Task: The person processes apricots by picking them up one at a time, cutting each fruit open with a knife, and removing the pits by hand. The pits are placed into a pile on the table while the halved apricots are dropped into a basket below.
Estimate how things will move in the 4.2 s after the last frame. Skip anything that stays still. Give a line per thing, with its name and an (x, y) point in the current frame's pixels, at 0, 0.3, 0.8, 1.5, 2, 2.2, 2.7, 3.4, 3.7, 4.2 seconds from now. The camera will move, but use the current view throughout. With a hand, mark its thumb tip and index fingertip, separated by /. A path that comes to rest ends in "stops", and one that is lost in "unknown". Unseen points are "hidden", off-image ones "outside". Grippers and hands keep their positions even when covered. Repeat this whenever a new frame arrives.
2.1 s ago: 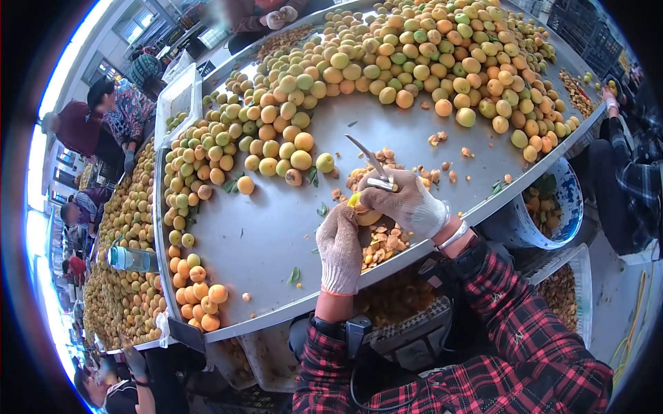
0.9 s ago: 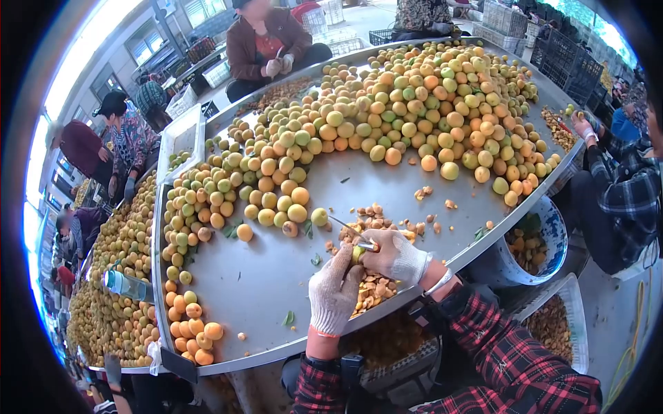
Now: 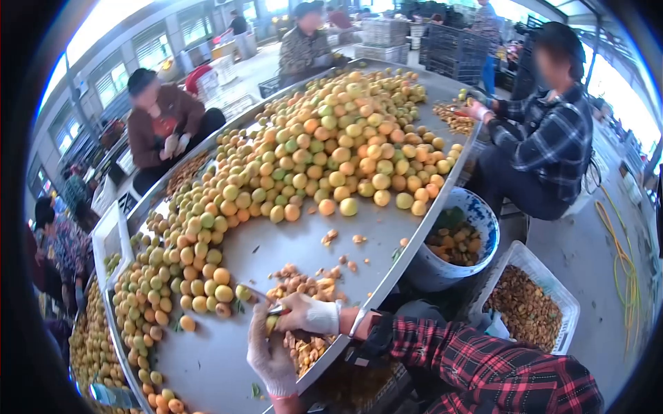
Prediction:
curved knife: (269, 305) (269, 315) (309, 249) (310, 252) (297, 267) (295, 270) (301, 264) (271, 317) (268, 329) (279, 282)
yellow-green apricot: (271, 323) (258, 329) (304, 334) (305, 332) (309, 338) (316, 338) (303, 337) (265, 325) (272, 335) (304, 355)
left hand: (275, 331)/(261, 311) (256, 330)/(256, 312) (289, 324)/(299, 313) (314, 329)/(294, 318) (316, 334)/(298, 321) (326, 337)/(309, 320) (294, 323)/(291, 312) (255, 330)/(253, 310) (258, 329)/(257, 313) (299, 359)/(307, 343)
right hand: (273, 324)/(275, 323) (263, 327)/(272, 330) (289, 257)/(282, 272) (290, 259)/(282, 274) (283, 280)/(290, 304) (288, 279)/(302, 306) (286, 265)/(281, 287) (268, 332)/(268, 316) (272, 333)/(268, 322) (276, 296)/(279, 283)

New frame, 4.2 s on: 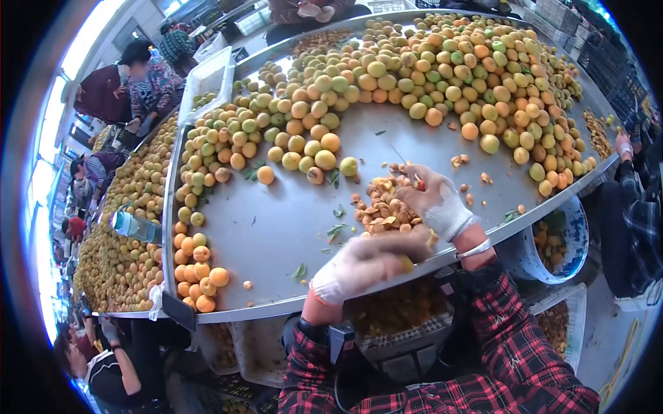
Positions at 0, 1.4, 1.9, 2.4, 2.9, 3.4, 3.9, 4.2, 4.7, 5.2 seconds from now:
curved knife: (409, 173) (410, 176) (433, 145) (412, 160) (385, 205) (372, 219) (367, 212) stops
brown-spotted apricot: (315, 175) (610, 218) hidden hidden hidden hidden hidden hidden hidden hidden
yellow-green apricot: (349, 167) (349, 167) (349, 167) (352, 162) (358, 208) (358, 224) (347, 205) (350, 208) stops
left hand: (400, 265)/(415, 252) (567, 207)/(567, 150) (312, 157)/(305, 144) (361, 180)/(354, 157) (364, 213)/(365, 179) (358, 228)/(365, 201) (358, 207)/(355, 190) (357, 210)/(346, 179) (365, 212)/(358, 187) (361, 207)/(355, 181)
right hand: (399, 185)/(406, 174) (422, 212)/(417, 205) (432, 157)/(421, 159) (412, 171)/(406, 179) (389, 213)/(388, 222) (377, 232)/(380, 243) (364, 230)/(367, 224) (371, 234)/(369, 228) (370, 231)/(373, 221) (363, 230)/(369, 221)

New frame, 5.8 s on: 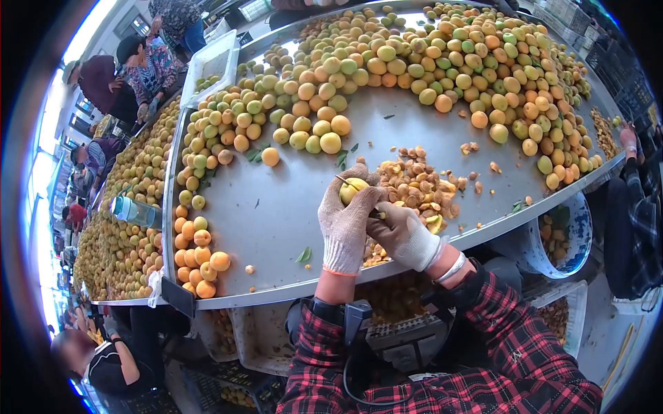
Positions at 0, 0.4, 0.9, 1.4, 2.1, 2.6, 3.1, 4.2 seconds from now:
curved knife: (368, 202) (365, 207) (402, 168) (409, 182) (386, 179) (466, 139) (447, 147) (456, 140)
yellow-green apricot: (353, 191) (352, 187) (398, 198) (357, 192) (396, 212) (419, 224) (423, 228) (399, 210)
left hand: (371, 189)/(359, 169) (367, 190)/(360, 163) (404, 213)/(390, 167) (332, 187)/(352, 163) (365, 189)/(390, 180) (405, 205)/(408, 206) (418, 232)/(414, 202) (372, 183)/(393, 184)
right hand: (365, 223)/(370, 219) (368, 219)/(374, 241) (399, 182)/(394, 194) (409, 196)/(391, 206) (382, 195)/(383, 183) (447, 137)/(438, 142) (414, 158)/(415, 154) (430, 148)/(425, 154)

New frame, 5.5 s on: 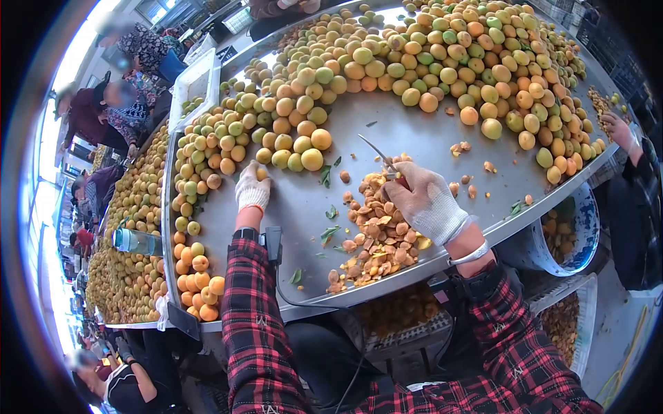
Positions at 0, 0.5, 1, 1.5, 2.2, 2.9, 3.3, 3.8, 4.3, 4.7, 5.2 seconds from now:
curved knife: (392, 167) (380, 180) (353, 223) (354, 230) (359, 225) (360, 230) (356, 226) (351, 242) (362, 237) (371, 202) (384, 197)
orange-yellow apricot: (260, 173) (304, 203) (317, 235) (320, 250) (330, 240) (314, 248) (318, 242) (309, 242) (267, 242) (352, 263) (337, 241)
left hand: (270, 178)/(254, 164) (279, 198)/(297, 166) (290, 231)/(335, 183) (320, 233)/(343, 208) (351, 233)/(343, 200) (330, 227)/(327, 191) (357, 232)/(334, 195) (339, 225)/(333, 199) (296, 217)/(279, 195) (394, 247)/(354, 190) (305, 217)/(336, 198)
right hand: (387, 183)/(393, 177) (381, 190)/(378, 196) (354, 243)/(360, 238) (353, 249)/(356, 245) (357, 243)/(361, 230) (353, 249)/(355, 233) (349, 244)/(355, 234) (336, 261)/(335, 253) (356, 251)/(353, 240) (363, 219)/(359, 227) (366, 206)/(360, 217)

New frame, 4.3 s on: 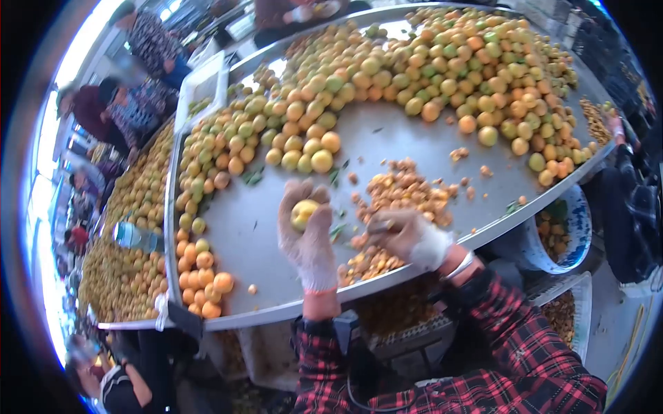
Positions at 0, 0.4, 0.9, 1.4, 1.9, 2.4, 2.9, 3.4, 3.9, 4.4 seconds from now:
curved knife: (375, 228) (386, 193) (396, 190) (392, 226) (467, 148) (462, 150) (434, 163) (461, 152) (373, 214) (400, 163)
orange-yellow apricot: (306, 215) (382, 231) (363, 216) (339, 220) (404, 238) (410, 243) (407, 248) (405, 241) (380, 235) (413, 302)
left hand: (318, 206)/(301, 186) (405, 236)/(371, 182) (326, 206)/(351, 192) (308, 207)/(348, 192) (405, 220)/(404, 225) (404, 225)/(409, 221) (406, 236)/(398, 222) (385, 214)/(405, 214) (364, 211)/(379, 213) (408, 271)/(414, 253)
right hand: (370, 241)/(367, 231) (380, 207)/(373, 217) (381, 197)/(374, 208) (390, 217)/(379, 234) (452, 139)/(435, 146) (440, 143)/(428, 151) (412, 169)/(405, 174) (431, 155)/(420, 162) (383, 226)/(374, 209) (402, 185)/(405, 176)

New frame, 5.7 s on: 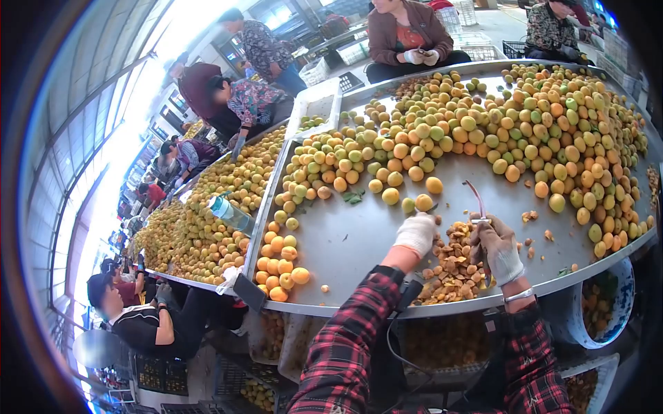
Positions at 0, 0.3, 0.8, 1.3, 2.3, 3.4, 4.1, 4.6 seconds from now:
curved knife: (483, 214) (467, 225) (450, 243) (447, 246) (441, 252) (446, 251) (434, 252) (435, 251)
yellow apricot: (425, 218) (438, 224) (432, 235) (436, 241) (422, 241) (432, 241) (427, 246) (428, 246)
left hand: (431, 229)/(431, 224) (434, 227)/(437, 209) (425, 236)/(434, 215) (434, 243)/(437, 223) (435, 248)/(427, 222) (439, 247)/(443, 226) (441, 252)/(434, 228) (446, 253)/(435, 224)
right hand: (481, 222)/(471, 218) (470, 232)/(464, 243) (448, 253)/(447, 253) (440, 259)/(442, 256) (434, 267)/(437, 256) (439, 265)/(440, 251) (423, 271)/(424, 265) (426, 266)/(430, 259)

